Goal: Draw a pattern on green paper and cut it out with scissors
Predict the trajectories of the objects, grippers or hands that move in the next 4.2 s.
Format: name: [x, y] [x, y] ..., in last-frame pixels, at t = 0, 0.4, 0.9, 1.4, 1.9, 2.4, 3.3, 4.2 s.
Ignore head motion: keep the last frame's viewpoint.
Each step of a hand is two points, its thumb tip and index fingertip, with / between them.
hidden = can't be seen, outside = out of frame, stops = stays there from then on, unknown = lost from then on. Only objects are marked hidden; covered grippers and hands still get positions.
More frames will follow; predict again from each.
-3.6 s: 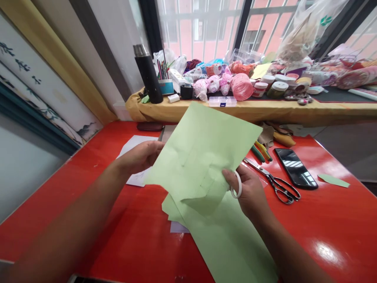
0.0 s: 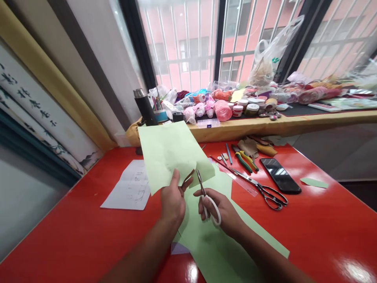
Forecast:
white-handled scissors: [204, 197] [212, 191] [214, 190] [216, 190] [219, 189] [222, 190] [226, 189] [227, 188]
left hand: [177, 169]/[182, 170] [183, 169]/[188, 170] [186, 170]/[192, 171] [194, 171]/[202, 184] [198, 180]/[204, 192] [199, 182]/[204, 190] [199, 182]/[199, 183] [193, 186]/[190, 183]
right hand: [202, 196]/[195, 197] [211, 188]/[200, 191] [214, 189]/[200, 190] [217, 185]/[204, 190] [221, 184]/[211, 197] [222, 183]/[215, 199] [227, 180]/[219, 199] [227, 180]/[219, 198]

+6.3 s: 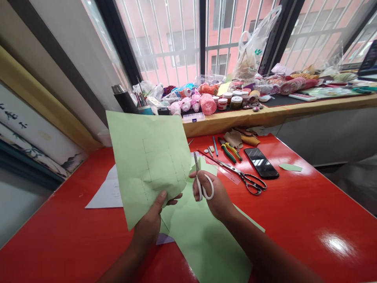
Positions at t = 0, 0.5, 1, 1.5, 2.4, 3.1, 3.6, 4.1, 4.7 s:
green paper sheet with drawn pattern: [149, 161] [134, 146] [126, 153] [127, 152] [128, 154] [142, 159] [155, 159] [154, 158] [144, 147]
white-handled scissors: [200, 175] [202, 173] [201, 184] [202, 186] [205, 176] [296, 149] [275, 163] [194, 172] [183, 193]
long green paper offcut: hidden [191, 181] [191, 181] [191, 181] [197, 171] [282, 144] [277, 154] [272, 164] [272, 164]
left hand: [168, 190]/[169, 184] [159, 176]/[155, 168] [148, 176]/[147, 174] [148, 175]/[147, 178] [148, 174]/[146, 179] [156, 180]/[154, 186] [164, 181]/[163, 188] [154, 173]/[156, 177] [145, 171]/[147, 170]
right hand: [199, 169]/[191, 178] [193, 173]/[194, 176] [202, 188]/[202, 185] [206, 190]/[203, 188] [208, 180]/[205, 179] [297, 150]/[297, 146] [263, 159]/[265, 162] [185, 170]/[188, 174] [176, 194]/[176, 194]

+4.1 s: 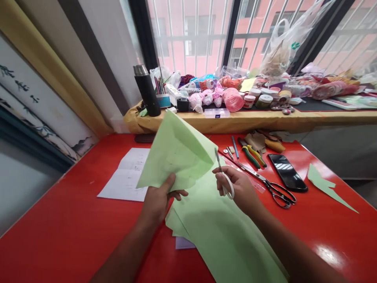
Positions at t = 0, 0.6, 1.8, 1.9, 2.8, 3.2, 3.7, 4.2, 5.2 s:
green paper sheet with drawn pattern: [177, 153] [168, 140] [181, 141] [181, 141] [183, 146] stops
white-handled scissors: [223, 175] [209, 197] [206, 205] stops
left hand: [178, 171]/[177, 174] [169, 168]/[167, 166] [174, 170]/[175, 175] stops
right hand: [214, 172]/[213, 176] [204, 198]/[198, 196] [200, 212]/[196, 206] stops

